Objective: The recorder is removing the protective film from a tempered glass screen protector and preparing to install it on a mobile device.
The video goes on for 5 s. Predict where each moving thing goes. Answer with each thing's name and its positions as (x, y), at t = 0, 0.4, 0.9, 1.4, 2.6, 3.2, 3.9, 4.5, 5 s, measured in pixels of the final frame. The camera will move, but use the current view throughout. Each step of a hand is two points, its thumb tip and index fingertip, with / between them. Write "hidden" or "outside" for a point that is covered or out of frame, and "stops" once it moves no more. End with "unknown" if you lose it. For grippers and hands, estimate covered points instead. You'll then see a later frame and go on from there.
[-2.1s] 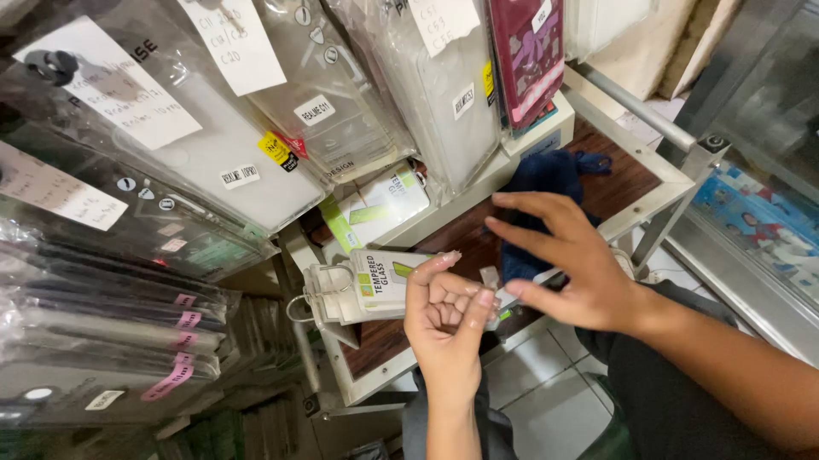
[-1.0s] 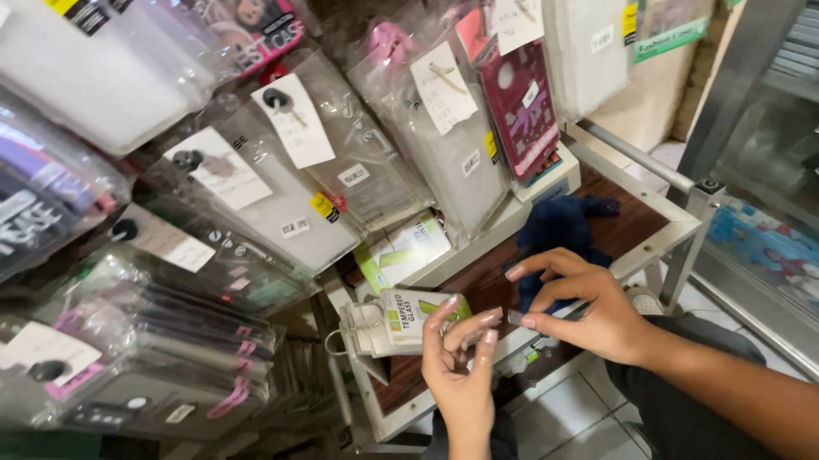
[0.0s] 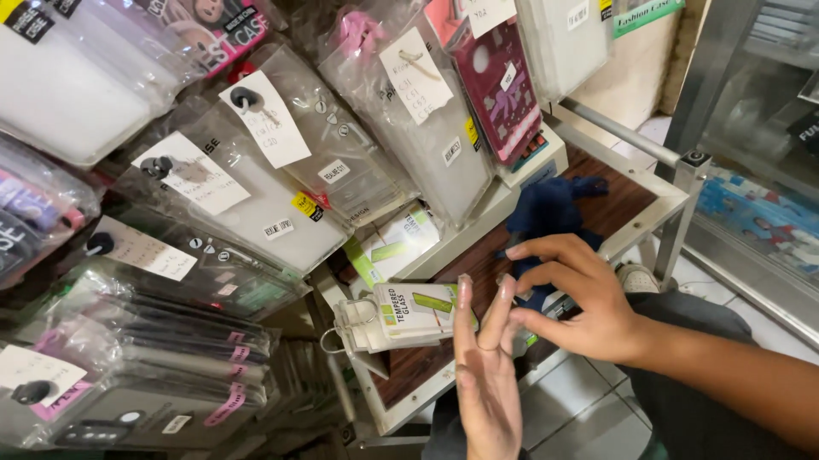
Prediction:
strip of clear adhesive tape: (517, 298) (526, 284) (517, 262) (531, 307) (504, 318) (505, 303) (486, 322) (491, 332) (494, 312)
left hand: (463, 363)/(467, 282) (481, 359)/(488, 282) (446, 340)/(456, 283) (446, 349)/(472, 287) (532, 367)/(502, 293) (480, 372)/(472, 305) (383, 376)/(431, 338) (380, 385)/(417, 305) (420, 389)/(436, 288)
right hand: (515, 315)/(521, 289) (533, 290)/(539, 282) (539, 272)/(531, 264) (542, 305)/(530, 307) (521, 318)/(520, 308) (538, 292)/(552, 292) (543, 312)/(553, 315) (522, 330)/(500, 316) (513, 324)/(519, 314)

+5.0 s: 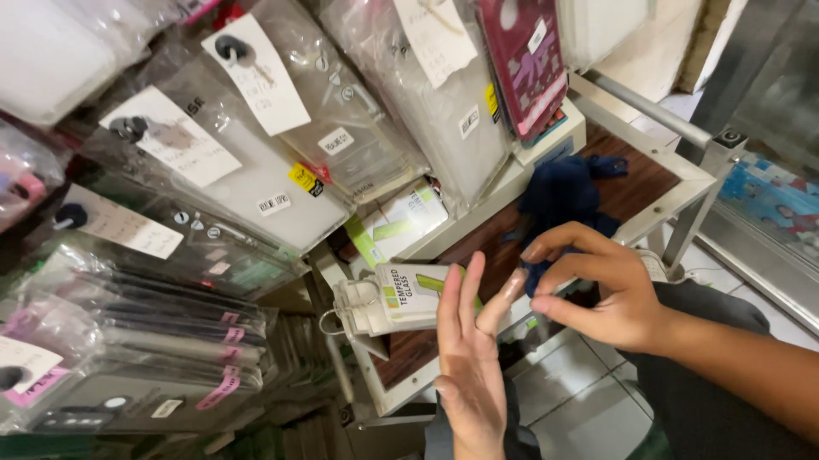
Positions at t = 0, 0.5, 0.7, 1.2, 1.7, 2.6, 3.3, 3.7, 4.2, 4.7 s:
strip of clear adhesive tape: (522, 294) (518, 308) (522, 297) (517, 290) (542, 265) (544, 310) (536, 283) (547, 304) (549, 310) (541, 319)
left hand: (443, 380)/(458, 266) (438, 392)/(449, 276) (435, 389)/(448, 270) (573, 437)/(502, 291) (575, 395)/(516, 265) (514, 408)/(469, 280) (452, 389)/(459, 272) (463, 416)/(463, 286) (505, 417)/(480, 282) (434, 395)/(454, 283)
right hand: (538, 307)/(546, 297) (559, 322)/(552, 317) (561, 304)/(552, 298) (528, 299)/(524, 292) (547, 273)/(554, 260) (569, 313)/(558, 297) (558, 293)/(556, 270) (558, 307)/(558, 290) (569, 309)/(570, 304) (561, 312)/(550, 300)

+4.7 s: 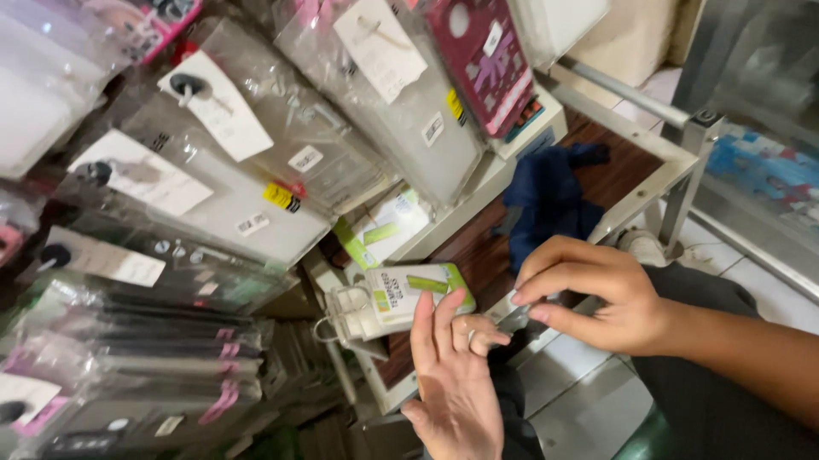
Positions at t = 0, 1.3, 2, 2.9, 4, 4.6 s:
strip of clear adhesive tape: (513, 321) (499, 308) (485, 320) (473, 318) (484, 390) (487, 380)
left hand: (410, 404)/(429, 292) (491, 409)/(466, 291) (387, 416)/(414, 292) (494, 376)/(440, 322) (395, 393)/(428, 311) (413, 407)/(451, 314)
right hand: (535, 312)/(522, 301) (525, 309)/(519, 302) (503, 314)/(502, 312) (488, 330)/(484, 324) (498, 389)/(490, 379) (500, 381)/(502, 372)

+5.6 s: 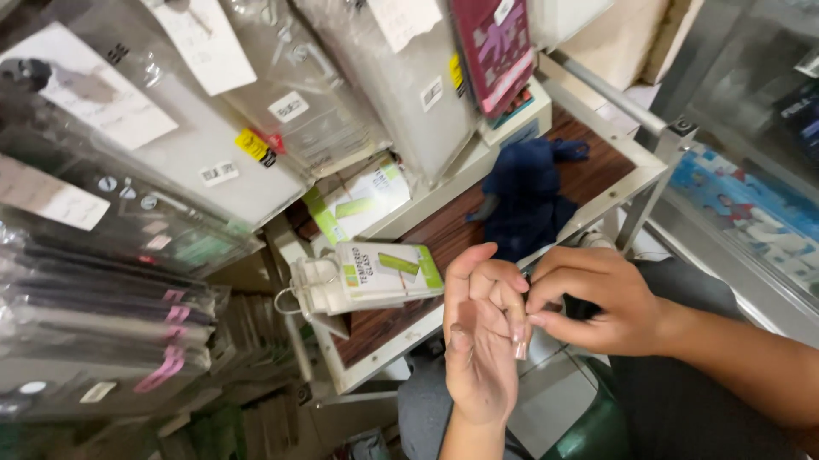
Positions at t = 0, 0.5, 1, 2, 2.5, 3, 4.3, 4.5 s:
strip of clear adhesive tape: (521, 332) (501, 345) (473, 361) (488, 366) (479, 357) (479, 352) (485, 350) (490, 349)
left hand: (459, 325)/(490, 244) (426, 336)/(461, 262) (401, 351)/(434, 277) (394, 342)/(438, 275) (385, 372)/(417, 282) (388, 373)/(432, 275) (418, 391)/(440, 299) (441, 390)/(457, 296)
right hand: (537, 315)/(535, 309) (520, 342)/(515, 330) (487, 353)/(488, 350) (501, 336)/(495, 333) (494, 360)/(485, 347) (495, 355)/(492, 347) (502, 347)/(499, 342) (503, 342)/(503, 330)

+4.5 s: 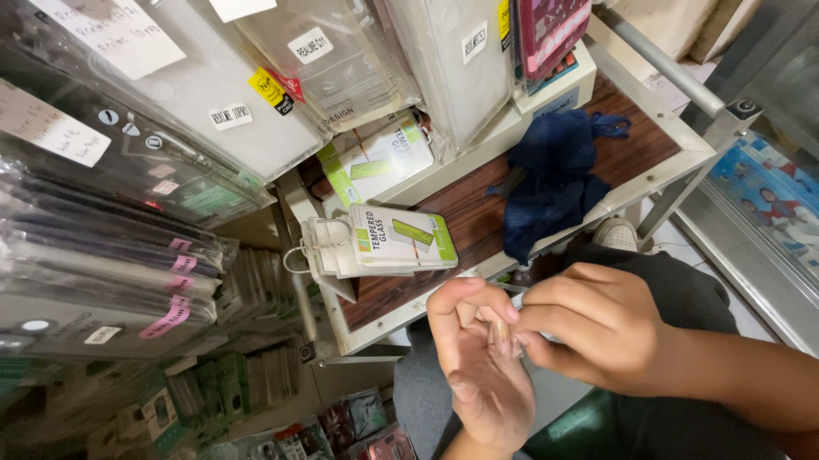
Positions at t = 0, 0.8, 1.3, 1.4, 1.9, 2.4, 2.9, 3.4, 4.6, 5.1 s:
strip of clear adhesive tape: (507, 340) (507, 336) (493, 325) (501, 325) (516, 322) (515, 313) (516, 307) hidden (487, 288) (489, 272)
left hand: (453, 381)/(476, 280) (451, 376)/(461, 279) (402, 355)/(433, 274) (412, 358)/(446, 271) (418, 324)/(474, 251) (436, 303)/(485, 243) (430, 309)/(476, 243) (421, 305)/(442, 236) (420, 269)/(447, 210) (405, 273)/(426, 216)
right hand: (520, 333)/(521, 321) (519, 339)/(524, 329) (519, 327)/(519, 317) (522, 325)/(520, 318) (526, 315)/(532, 307) (533, 303)/(526, 289) (527, 317)/(532, 298) (552, 364)/(555, 362) (495, 282)/(492, 266) (503, 271)/(497, 259)

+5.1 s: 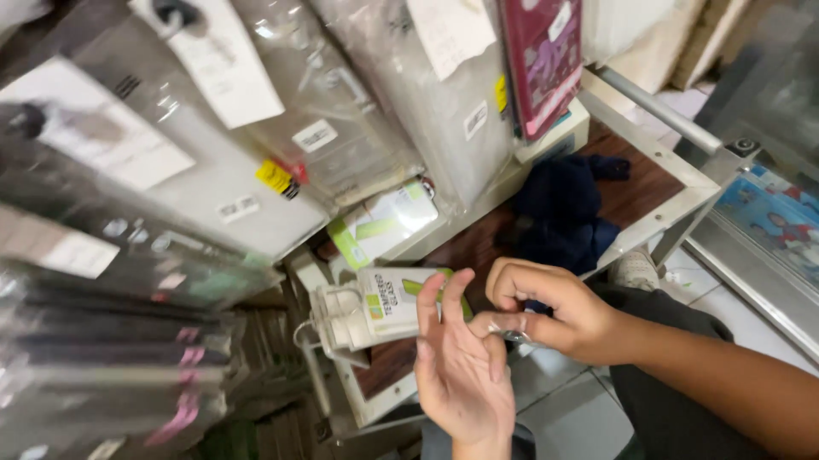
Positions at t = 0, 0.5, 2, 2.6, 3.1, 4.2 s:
strip of clear adhesive tape: (509, 331) (490, 264) (530, 283) (548, 283) (554, 284) (566, 287)
left hand: (421, 339)/(438, 272) (489, 387)/(435, 267) (474, 328)/(480, 279) (445, 338)/(457, 258) (454, 337)/(463, 255) (529, 360)/(491, 263)
right hand: (523, 327)/(516, 315) (528, 277)/(530, 263) (571, 201)/(567, 194) (590, 273)/(582, 270) (607, 287)/(597, 302) (573, 282)/(574, 277)

